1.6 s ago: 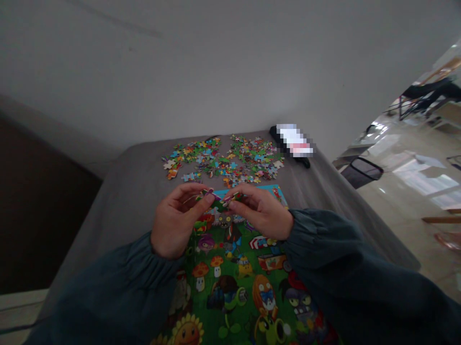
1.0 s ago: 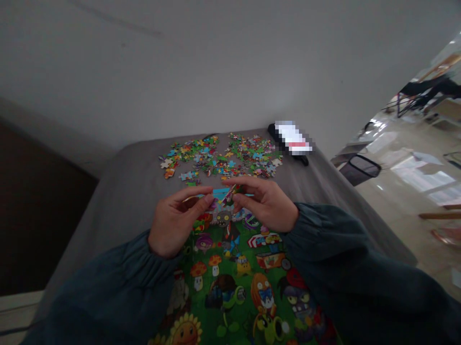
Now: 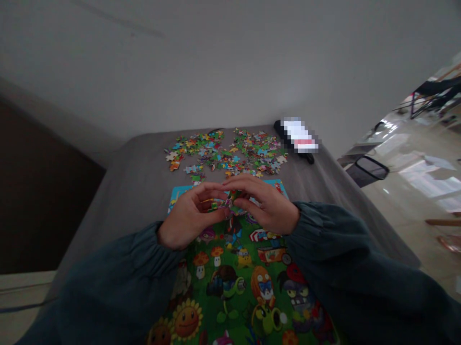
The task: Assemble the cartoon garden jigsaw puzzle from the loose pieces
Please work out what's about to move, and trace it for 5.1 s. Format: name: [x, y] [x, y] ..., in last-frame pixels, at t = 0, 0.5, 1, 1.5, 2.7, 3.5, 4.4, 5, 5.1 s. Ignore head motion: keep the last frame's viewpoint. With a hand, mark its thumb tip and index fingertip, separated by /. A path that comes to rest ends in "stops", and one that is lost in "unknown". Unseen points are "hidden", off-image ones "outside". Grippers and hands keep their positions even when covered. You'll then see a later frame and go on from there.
green puzzle piece: [220, 203] [221, 201] [217, 189] [221, 192] [220, 196] [215, 190] stops
purple and green puzzle piece: [232, 199] [231, 199] [221, 203] [221, 205] [228, 199] hidden hidden hidden hidden
left hand: [233, 212]/[227, 192] [229, 208]/[223, 191] [211, 189]/[199, 179] [215, 195]/[199, 186] [212, 201]/[204, 189] [211, 190]/[207, 185] stops
right hand: [237, 201]/[220, 193] [234, 204]/[220, 193] [227, 207]/[226, 192] [221, 208]/[223, 205] [224, 205]/[225, 204] [255, 168]/[260, 157] [265, 157]/[262, 156] stops

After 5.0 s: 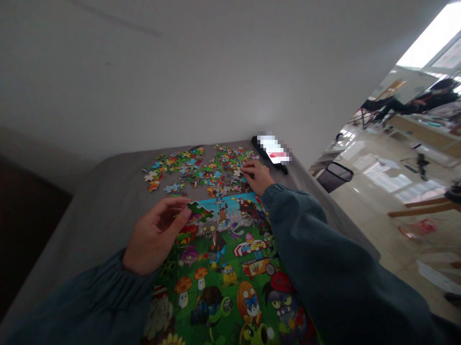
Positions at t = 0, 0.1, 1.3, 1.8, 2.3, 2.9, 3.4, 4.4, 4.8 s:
green puzzle piece: [197, 209] [197, 209] [198, 212] [187, 204] [191, 209] [199, 213] [197, 209] [200, 217] [201, 217]
purple patterned puzzle piece: hidden hidden [244, 171] [237, 176] [196, 229] [199, 225] [199, 221] [200, 226] [200, 228]
left hand: [193, 212]/[189, 205] [192, 212]/[189, 204] [192, 214]/[192, 207] [181, 205]/[178, 200] [187, 208]/[188, 204] [195, 214]/[192, 211] [191, 214]/[186, 211] [197, 220]/[187, 210] [200, 226]/[197, 220]
right hand: [244, 174]/[239, 171] [244, 174]/[240, 169] [243, 171]/[242, 174] [234, 181]/[233, 174] [192, 243]/[191, 220] [190, 240]/[201, 235] [191, 238]/[192, 226] [193, 235]/[195, 233] [196, 233]/[204, 234]

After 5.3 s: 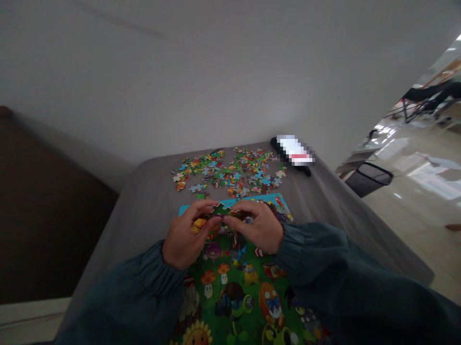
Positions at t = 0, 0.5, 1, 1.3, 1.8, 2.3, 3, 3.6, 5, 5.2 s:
green puzzle piece: [221, 210] [220, 213] [222, 213] [219, 227] [219, 230] [221, 224] [221, 224] [222, 223] [216, 239] [216, 241]
purple patterned puzzle piece: [221, 219] [219, 220] [219, 219] [216, 236] [216, 239] [218, 232] [218, 232] [219, 230] [217, 248] [217, 250]
left hand: [221, 217]/[216, 204] [223, 221]/[220, 208] [223, 222]/[215, 210] [221, 236]/[220, 221] [221, 240]/[222, 227] [221, 233]/[222, 218] [221, 232]/[220, 218] [221, 229]/[218, 215] [222, 251]/[226, 225] [220, 252]/[226, 225]
right hand: [223, 220]/[226, 223] [225, 221]/[230, 225] [224, 223]/[236, 229] [219, 240]/[237, 242] [218, 242]/[235, 247] [219, 237]/[238, 243] [220, 236]/[240, 242] [221, 234]/[237, 238] [222, 245]/[215, 235] [221, 247]/[214, 237]

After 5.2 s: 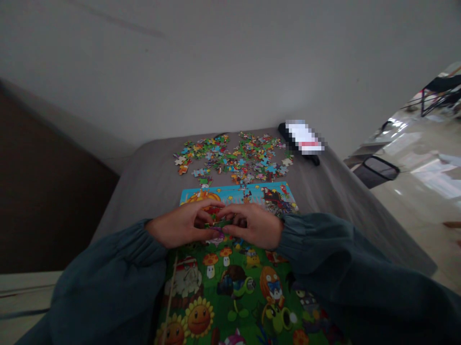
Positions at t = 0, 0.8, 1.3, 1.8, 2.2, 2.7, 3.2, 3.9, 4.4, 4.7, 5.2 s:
gray-blue puzzle piece: hidden hidden hidden hidden hidden hidden hidden hidden hidden [246, 174] [241, 184]
left hand: [223, 235]/[228, 210] [207, 225]/[198, 220] [210, 214]/[199, 215] [213, 221]/[201, 219] [205, 191]/[205, 184] [205, 194]/[207, 186] [206, 193]/[209, 188] [208, 195]/[211, 190] [208, 195]/[212, 190] [209, 195]/[213, 190] [221, 195]/[223, 193]
right hand: [223, 231]/[216, 221] [221, 259]/[213, 252] [219, 258]/[216, 253] [220, 252]/[215, 248] [232, 215]/[223, 212] [251, 178]/[252, 164] [259, 176]/[260, 168] [256, 172]/[254, 163] [249, 178]/[244, 170] [249, 179]/[243, 170] [246, 183]/[237, 184]

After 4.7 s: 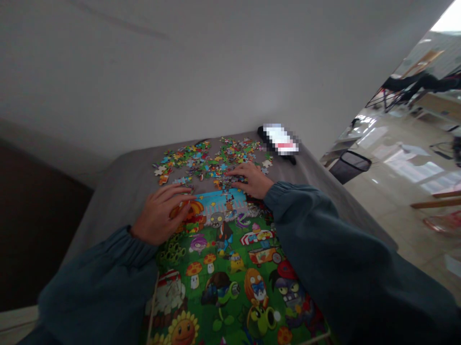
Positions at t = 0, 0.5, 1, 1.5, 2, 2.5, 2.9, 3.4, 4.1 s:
gray-blue puzzle piece: [228, 179] [220, 191] [209, 215] [209, 209] [208, 204] [208, 205] [208, 207] [208, 208] [227, 208]
left hand: [190, 205]/[195, 199] [199, 205]/[204, 201] [216, 221]/[211, 223] [210, 212]/[207, 213] [207, 208]/[203, 203] [205, 208]/[207, 199] [203, 205]/[202, 200] [208, 209]/[203, 204] [207, 211]/[204, 198]
right hand: [232, 184]/[225, 175] [225, 190]/[216, 192] [214, 216]/[204, 218] [207, 218]/[204, 204] [211, 212]/[202, 205] [213, 210]/[203, 203] [212, 211]/[208, 204] [211, 211]/[205, 206] [230, 209]/[231, 211]

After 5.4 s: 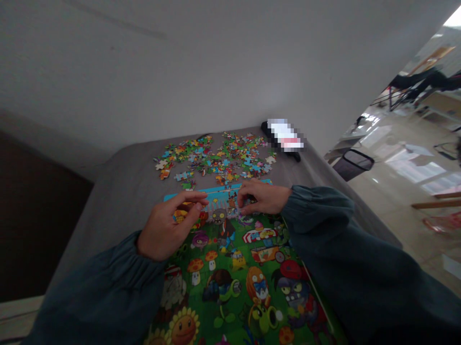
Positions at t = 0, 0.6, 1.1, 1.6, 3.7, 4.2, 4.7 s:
dark green puzzle piece: hidden hidden hidden hidden [140, 156] [219, 212] hidden
left hand: [204, 204]/[207, 199] [203, 206]/[207, 201] [203, 206]/[207, 200] [202, 206]/[206, 201] [149, 159]/[137, 149] [218, 212]/[215, 200] [223, 233]/[234, 222]

